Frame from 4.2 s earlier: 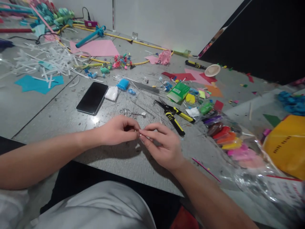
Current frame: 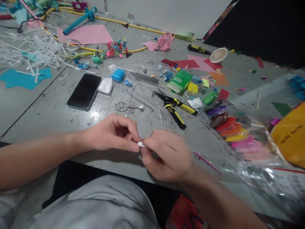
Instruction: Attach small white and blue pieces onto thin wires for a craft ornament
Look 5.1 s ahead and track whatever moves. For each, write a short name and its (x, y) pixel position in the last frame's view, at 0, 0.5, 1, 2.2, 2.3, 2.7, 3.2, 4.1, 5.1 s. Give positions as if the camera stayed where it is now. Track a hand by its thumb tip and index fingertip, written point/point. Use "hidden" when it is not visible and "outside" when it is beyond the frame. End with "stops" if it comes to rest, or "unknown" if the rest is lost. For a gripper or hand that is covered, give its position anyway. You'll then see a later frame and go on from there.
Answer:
small white clay petal: (141, 144) (141, 144) (142, 142) (140, 141) (137, 135) (135, 135) (131, 135) stops
left hand: (144, 156)/(135, 147) (146, 157)/(137, 147) (149, 154)/(140, 147) (144, 147)/(139, 146) (137, 137)/(135, 139) (126, 129)/(130, 130) (125, 116)/(128, 121) (142, 127)/(140, 128) (142, 125)/(137, 131)
right hand: (141, 148)/(142, 149) (141, 147)/(154, 158) (141, 146)/(150, 155) (137, 152)/(148, 151) (144, 142)/(149, 144) (150, 122)/(157, 134) (145, 122)/(152, 131) (141, 127)/(139, 126) (141, 128)/(137, 123)

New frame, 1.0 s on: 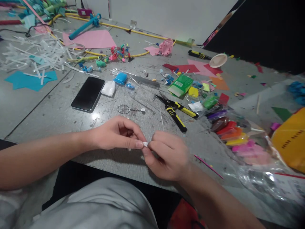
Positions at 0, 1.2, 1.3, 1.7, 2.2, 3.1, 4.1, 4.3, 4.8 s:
small white clay petal: (145, 144) (143, 142) (140, 137) (137, 137) (133, 137) stops
left hand: (152, 156)/(142, 149) (146, 149)/(141, 148) (139, 139)/(137, 141) (128, 130)/(132, 132) (127, 118)/(130, 123) (143, 129)/(142, 131) (143, 128)/(139, 133) (143, 128)/(139, 133) (133, 122)/(130, 126)
right hand: (143, 148)/(152, 157) (140, 153)/(150, 153) (147, 144)/(151, 146) (153, 124)/(159, 136) (148, 124)/(154, 133) (143, 130)/(141, 128) (143, 130)/(140, 125) (147, 129)/(146, 131) (144, 127)/(144, 127)

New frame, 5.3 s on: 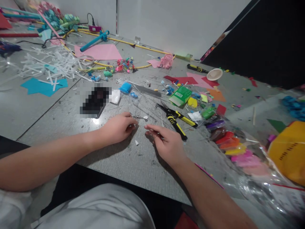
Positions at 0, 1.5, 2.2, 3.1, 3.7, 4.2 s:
small white clay petal: (137, 142) (137, 142) hidden hidden (144, 132) (149, 143)
tiny white clay strip: (145, 126) (144, 139) hidden hidden (159, 137) (153, 147)
right hand: (152, 132)/(146, 128) (144, 141)/(142, 138) (141, 143)/(142, 142) (148, 142)/(146, 143) (161, 139)/(156, 148) (154, 149)/(150, 149)

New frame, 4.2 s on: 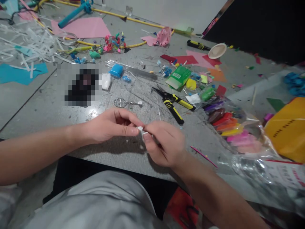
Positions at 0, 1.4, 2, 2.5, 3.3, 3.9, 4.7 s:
small white clay petal: (140, 128) (142, 130) (142, 131) (142, 133) (133, 124) stops
left hand: (147, 136)/(141, 129) (147, 140)/(142, 133) (151, 139)/(145, 134) (148, 140)/(145, 140) (127, 121)/(128, 120) (130, 113)/(130, 117) (140, 119)/(134, 123)
right hand: (146, 134)/(142, 135) (143, 135)/(152, 147) (142, 136)/(152, 148) (141, 138)/(152, 149) (152, 113)/(161, 126) (144, 115)/(148, 121) (143, 122)/(137, 118)

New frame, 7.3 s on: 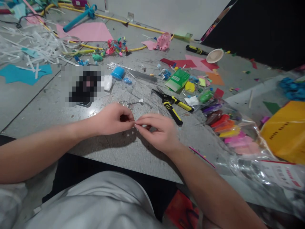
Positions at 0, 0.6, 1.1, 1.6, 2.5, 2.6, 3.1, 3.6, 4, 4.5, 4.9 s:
small white clay petal: (133, 123) (133, 123) (134, 123) (140, 116) (139, 120) (139, 120) (134, 105) (132, 118) (133, 121) hidden hidden
tiny white clay strip: hidden hidden (142, 121) (146, 122) (141, 137) (142, 133) hidden hidden hidden hidden (141, 132)
left hand: (131, 123)/(129, 128) (131, 120)/(129, 122) (130, 122)/(131, 124) (145, 123)/(140, 120) (148, 126)/(137, 127) (148, 125)/(138, 127) (141, 108)/(136, 114) (129, 117)/(129, 121) (130, 118)/(131, 117) (141, 131)/(133, 132) (139, 134)/(132, 132)
right hand: (137, 126)/(136, 125) (143, 119)/(140, 116) (144, 121)/(141, 119) (147, 122)/(145, 121) (143, 137)/(137, 131) (143, 135)/(137, 128) (135, 129)/(134, 129) (139, 125)/(139, 127) (142, 120)/(140, 120) (140, 128)/(136, 127) (136, 132)/(133, 129)

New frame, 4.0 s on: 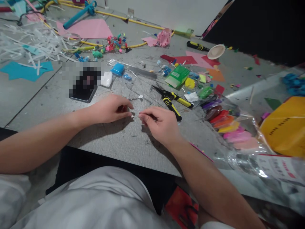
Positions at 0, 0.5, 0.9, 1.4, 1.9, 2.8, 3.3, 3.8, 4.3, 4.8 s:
tiny white clay strip: hidden hidden (139, 125) hidden hidden hidden (133, 118) (132, 118) (136, 116) (138, 112)
left hand: (129, 114)/(130, 113) (139, 125)/(132, 127) (137, 128)/(131, 127) (132, 125)/(128, 127) (129, 132)/(124, 132) (132, 119)/(128, 121) (134, 121)/(123, 122) (130, 120)/(122, 122) (133, 117)/(122, 119) (136, 120)/(125, 121)
right hand: (140, 115)/(138, 115) (139, 121)/(134, 121) (134, 125)/(131, 122) (134, 124)/(132, 122) (130, 129)/(133, 126) (135, 118)/(134, 117) (135, 124)/(132, 117) (137, 123)/(132, 118) (139, 117)/(139, 120) (141, 116)/(137, 115)

